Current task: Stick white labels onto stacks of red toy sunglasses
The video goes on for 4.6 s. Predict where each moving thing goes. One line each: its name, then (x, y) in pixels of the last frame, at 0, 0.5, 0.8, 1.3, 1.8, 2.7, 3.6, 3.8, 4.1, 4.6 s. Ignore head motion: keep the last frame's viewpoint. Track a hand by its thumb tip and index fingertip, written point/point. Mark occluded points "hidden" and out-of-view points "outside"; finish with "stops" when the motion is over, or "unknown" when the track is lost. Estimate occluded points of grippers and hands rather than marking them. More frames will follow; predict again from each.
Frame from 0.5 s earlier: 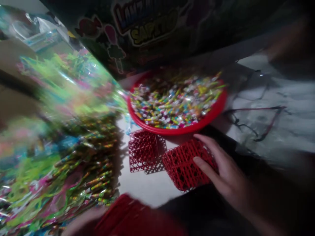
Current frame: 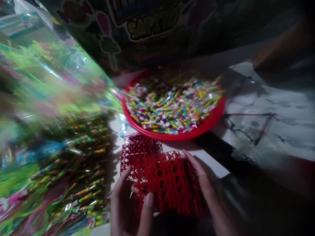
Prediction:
stack of red toy sunglasses: (160, 185) (166, 196) (165, 199) (160, 194) (164, 195) (150, 202) stops
thin stack of red toy sunglasses: hidden hidden hidden hidden hidden (115, 162) (124, 180) (116, 197) (113, 224) hidden
right hand: (194, 170)/(184, 151) (180, 174)/(170, 158) (184, 168)/(175, 164) (168, 180)/(168, 158) (171, 210)/(173, 163) (184, 206)/(147, 178) (181, 194)/(137, 181) (174, 195)/(135, 188) outside/(97, 217) unknown

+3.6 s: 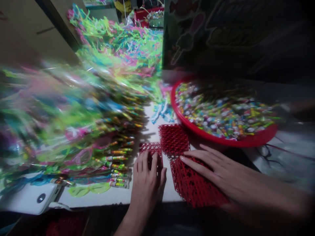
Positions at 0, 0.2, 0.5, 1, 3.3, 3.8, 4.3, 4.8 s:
stack of red toy sunglasses: (174, 139) (174, 139) (174, 139) (174, 139) (141, 188) (146, 186) (144, 189) (141, 188)
thin stack of red toy sunglasses: (150, 157) (149, 166) (159, 183) hidden hidden hidden hidden hidden
left hand: (160, 167)/(158, 152) (150, 178)/(148, 159) (125, 181)/(141, 160) (160, 144)/(158, 139) (132, 199)/(119, 177) (132, 195)/(122, 176) (134, 199)/(126, 186) (125, 200)/(117, 183)
right hand: (209, 190)/(182, 159) (208, 186)/(191, 162) (192, 216)/(188, 162) unknown

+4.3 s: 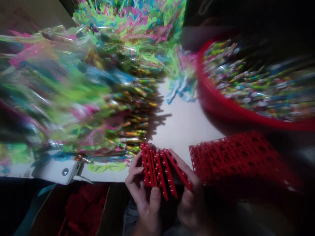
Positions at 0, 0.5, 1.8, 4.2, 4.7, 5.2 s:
stack of red toy sunglasses: (161, 172) (159, 172) (157, 183) (158, 204) (168, 194) (171, 174)
left hand: (153, 183)/(143, 169) (142, 183)/(132, 165) (142, 186)/(143, 176) (130, 193)/(129, 188) (151, 198)/(138, 195) (162, 192)/(157, 170)
right hand: (182, 192)/(175, 166) (177, 174)/(181, 163) unknown

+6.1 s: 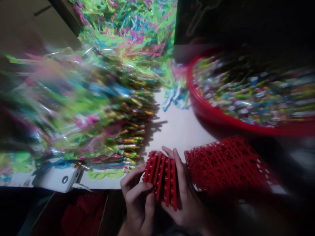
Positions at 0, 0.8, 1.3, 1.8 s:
stack of red toy sunglasses: (161, 178) (161, 175) (152, 181) (159, 184)
left hand: (147, 191)/(150, 184) (164, 186)/(157, 154) (150, 190)/(138, 161) (154, 194)/(127, 169)
right hand: (160, 192)/(173, 151) (158, 188)/(171, 151) (158, 196)/(165, 155) (168, 193)/(171, 159)

